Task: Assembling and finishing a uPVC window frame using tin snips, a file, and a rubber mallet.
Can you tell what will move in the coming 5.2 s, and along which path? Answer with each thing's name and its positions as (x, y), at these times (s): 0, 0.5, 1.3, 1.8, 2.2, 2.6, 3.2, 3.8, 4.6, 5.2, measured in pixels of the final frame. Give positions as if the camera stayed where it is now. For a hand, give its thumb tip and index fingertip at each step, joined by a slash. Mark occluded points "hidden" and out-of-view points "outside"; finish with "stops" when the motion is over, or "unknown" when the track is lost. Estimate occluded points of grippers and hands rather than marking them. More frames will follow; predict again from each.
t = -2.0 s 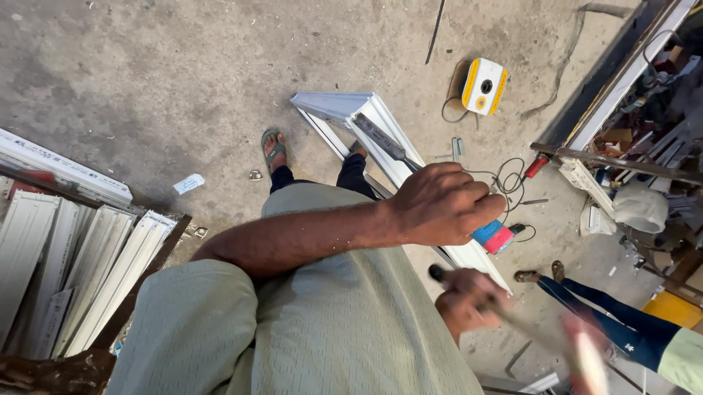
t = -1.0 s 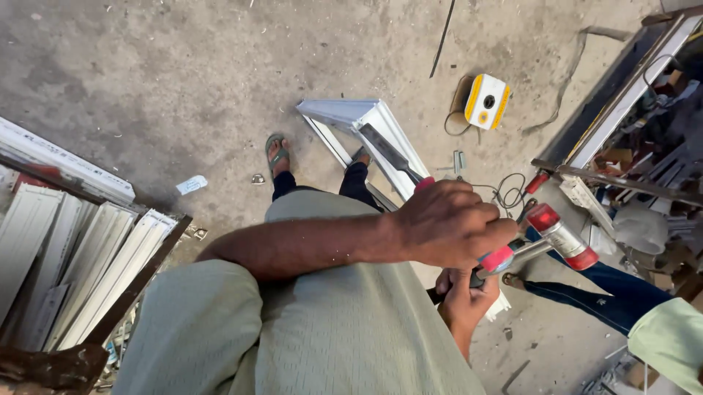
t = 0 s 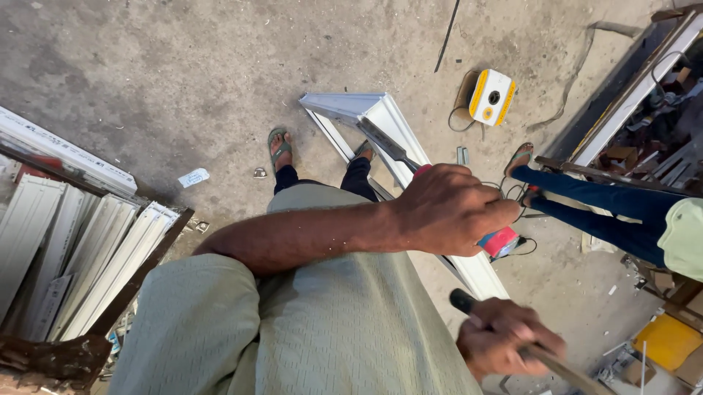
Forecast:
white uPVC window frame: (395, 173) (395, 173) (395, 173) (395, 173) (395, 173) (395, 173) (395, 173) (395, 173) (419, 204) (390, 210)
chisel with blue and pink handle: (436, 184) (397, 160) (438, 178) (437, 168) (432, 157) (443, 173) (438, 169) (420, 158) (308, 144) (364, 219)
red-tipped mallet: (549, 362) (506, 269) (537, 307) (519, 280) (515, 264) (531, 248) (577, 328) (567, 318) (467, 223) (470, 281)
left hand: (485, 219)/(496, 213) (451, 180)/(450, 176) (500, 224)/(502, 215) (499, 210)/(511, 201) (501, 201)/(509, 179) (513, 229)/(510, 213) (505, 216)/(511, 201) (483, 191)/(487, 181) (365, 131)/(367, 109) (409, 215)/(406, 203)
right hand: (525, 325)/(526, 325) (460, 262)/(459, 270) (472, 280)/(489, 284) (464, 264)/(478, 274) (464, 259)/(474, 264) (476, 247)/(485, 245) (498, 284)/(516, 291) (508, 281)/(521, 290) (448, 219)/(453, 223) (450, 283)/(454, 280)

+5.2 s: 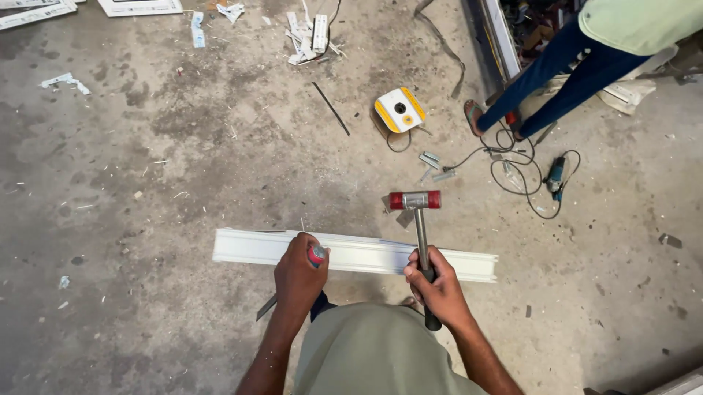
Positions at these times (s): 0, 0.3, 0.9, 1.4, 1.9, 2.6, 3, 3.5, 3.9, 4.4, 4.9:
white uPVC window frame: (354, 256) (336, 245) (335, 235) (346, 237) (348, 229) stops
chisel with blue and pink handle: (291, 283) (319, 285) (394, 302) (461, 315) (539, 309) (499, 270) (492, 265) (496, 260) (486, 261) (493, 262) (495, 261)
red-tipped mallet: (423, 252) (541, 298) (552, 296) (555, 284) (627, 304) (559, 359) (554, 342) (561, 337) (559, 337) (573, 333) (560, 342)
left hand: (326, 250)/(312, 245) (345, 245)/(335, 240) (410, 265)/(398, 241) (489, 297)/(481, 251) (562, 324)/(571, 299) (514, 282)/(520, 276) (508, 275)/(512, 270) (512, 266)/(517, 260) (502, 270)/(503, 264) (506, 267)/(511, 263) (505, 269)/(514, 262)
right hand: (407, 269)/(412, 263) (523, 307)/(526, 305) (540, 313)/(536, 298) (542, 307)/(530, 283) (599, 308)/(594, 295) (559, 355)/(552, 347) (563, 336)/(547, 331) (560, 338)/(556, 338) (553, 348)/(551, 346) (560, 334)/(557, 334) (550, 332)/(551, 338)

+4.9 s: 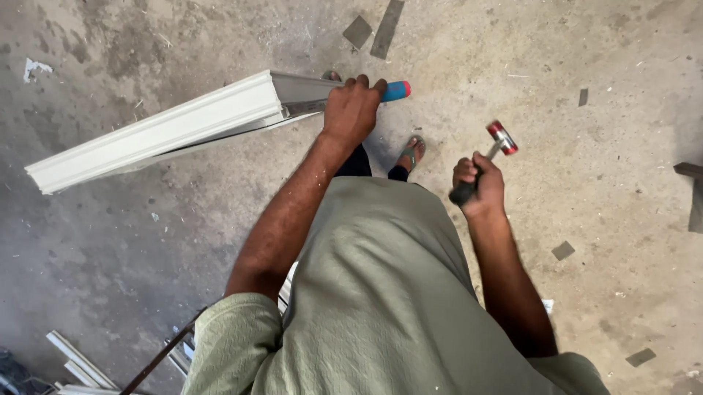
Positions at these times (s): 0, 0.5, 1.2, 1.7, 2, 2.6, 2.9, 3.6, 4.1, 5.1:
chisel with blue and pink handle: (349, 100) (349, 91) (363, 99) (374, 106) (359, 99) (356, 99) (356, 100) (357, 89) (370, 102) (358, 74)
red-tipped mallet: (483, 163) (431, 161) (459, 148) (451, 159) (446, 151) (439, 144) (463, 143) (473, 146) (466, 143) (450, 134)
right hand: (469, 155)/(472, 162) (418, 171)/(419, 171) (443, 149)/(448, 147) (443, 169)/(440, 161) (435, 159)/(434, 153) (425, 155)/(427, 149) (450, 151)/(452, 148) (448, 151)/(452, 149) (451, 154)/(451, 150) (434, 137)/(434, 135)

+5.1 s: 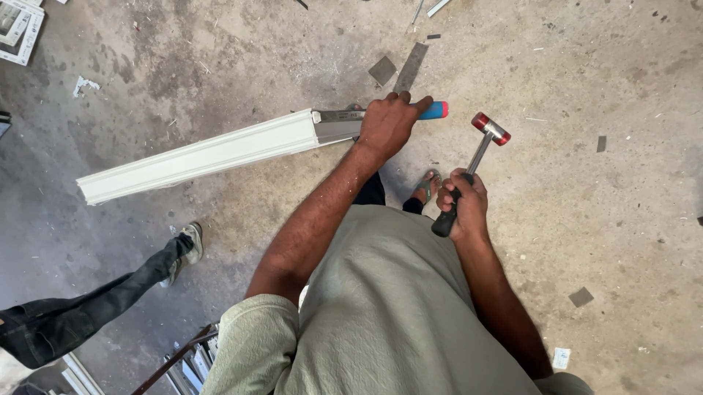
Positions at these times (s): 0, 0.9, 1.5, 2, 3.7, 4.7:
chisel with blue and pink handle: (384, 113) (384, 112) (360, 113) (393, 107) (446, 100) hidden
red-tipped mallet: (470, 173) (488, 167) (449, 177) (496, 166) (498, 212) (458, 212)
left hand: (407, 114)/(429, 96) (408, 110)/(430, 91) (391, 110)/(408, 95) (412, 113)/(439, 95) (470, 122)/(516, 106) unknown
right hand: (454, 175)/(454, 173) (470, 175)/(473, 169) (442, 193)/(444, 186) (487, 171)/(486, 172) (478, 235)/(481, 228) (443, 212)/(447, 212)

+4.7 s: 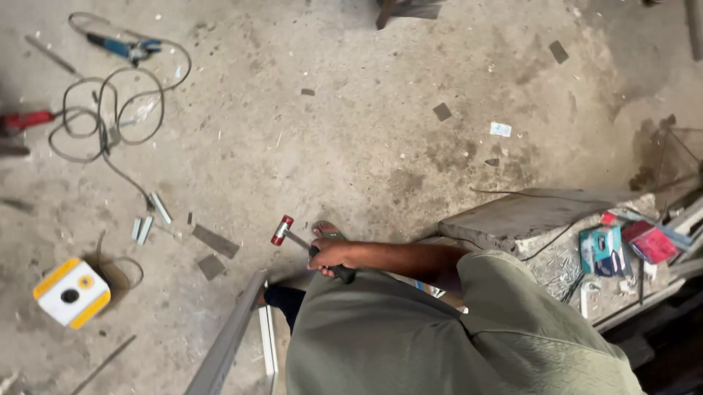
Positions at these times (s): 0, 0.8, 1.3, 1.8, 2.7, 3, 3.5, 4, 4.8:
white uPVC window frame: (233, 357) (233, 357) (233, 357) outside outside outside outside (203, 351) (208, 362)
chisel with blue and pink handle: hidden hidden outside outside outside outside outside (186, 366) (178, 390)
red-tipped mallet: (312, 251) (291, 249) (263, 246) (253, 380) outside outside outside (186, 365) (162, 388)
right hand: (308, 267)/(311, 260) (297, 269)/(293, 255) (276, 271)/(273, 262) (273, 390)/(257, 390) outside outside outside (201, 385)/(182, 379) outside

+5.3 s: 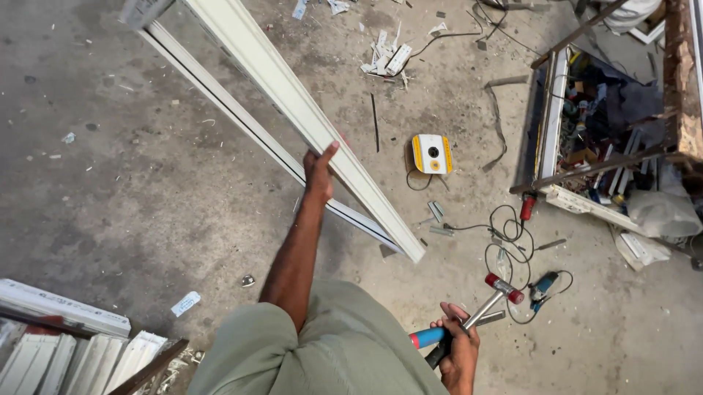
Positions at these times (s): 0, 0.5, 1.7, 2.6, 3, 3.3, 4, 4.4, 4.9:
white uPVC window frame: (280, 126) (232, 111) (349, 199) (338, 189) (315, 172) (308, 156) (293, 135) stops
chisel with blue and pink handle: (456, 328) (456, 341) (492, 330) (431, 239) (347, 186) (304, 159) (312, 127) (315, 108) (312, 104)
red-tipped mallet: (469, 323) (469, 335) (506, 325) (441, 232) (366, 176) (356, 166) (386, 166) (395, 145) (411, 155)
left hand: (337, 146)/(332, 132) (337, 128)/(328, 122) (446, 259)/(446, 241) (381, 233)/(379, 230) (326, 211)/(343, 196) (317, 181)/(323, 166) (336, 138)/(349, 127) (343, 118)/(355, 103) (341, 111)/(350, 94)
right hand: (446, 322)/(451, 307) (444, 332)/(451, 318) (472, 331)/(477, 312) (415, 243)/(419, 225) (340, 188)/(346, 173) (329, 179)/(336, 162) (364, 178)/(372, 169) (371, 150)/(376, 155) (380, 157)/(386, 166)

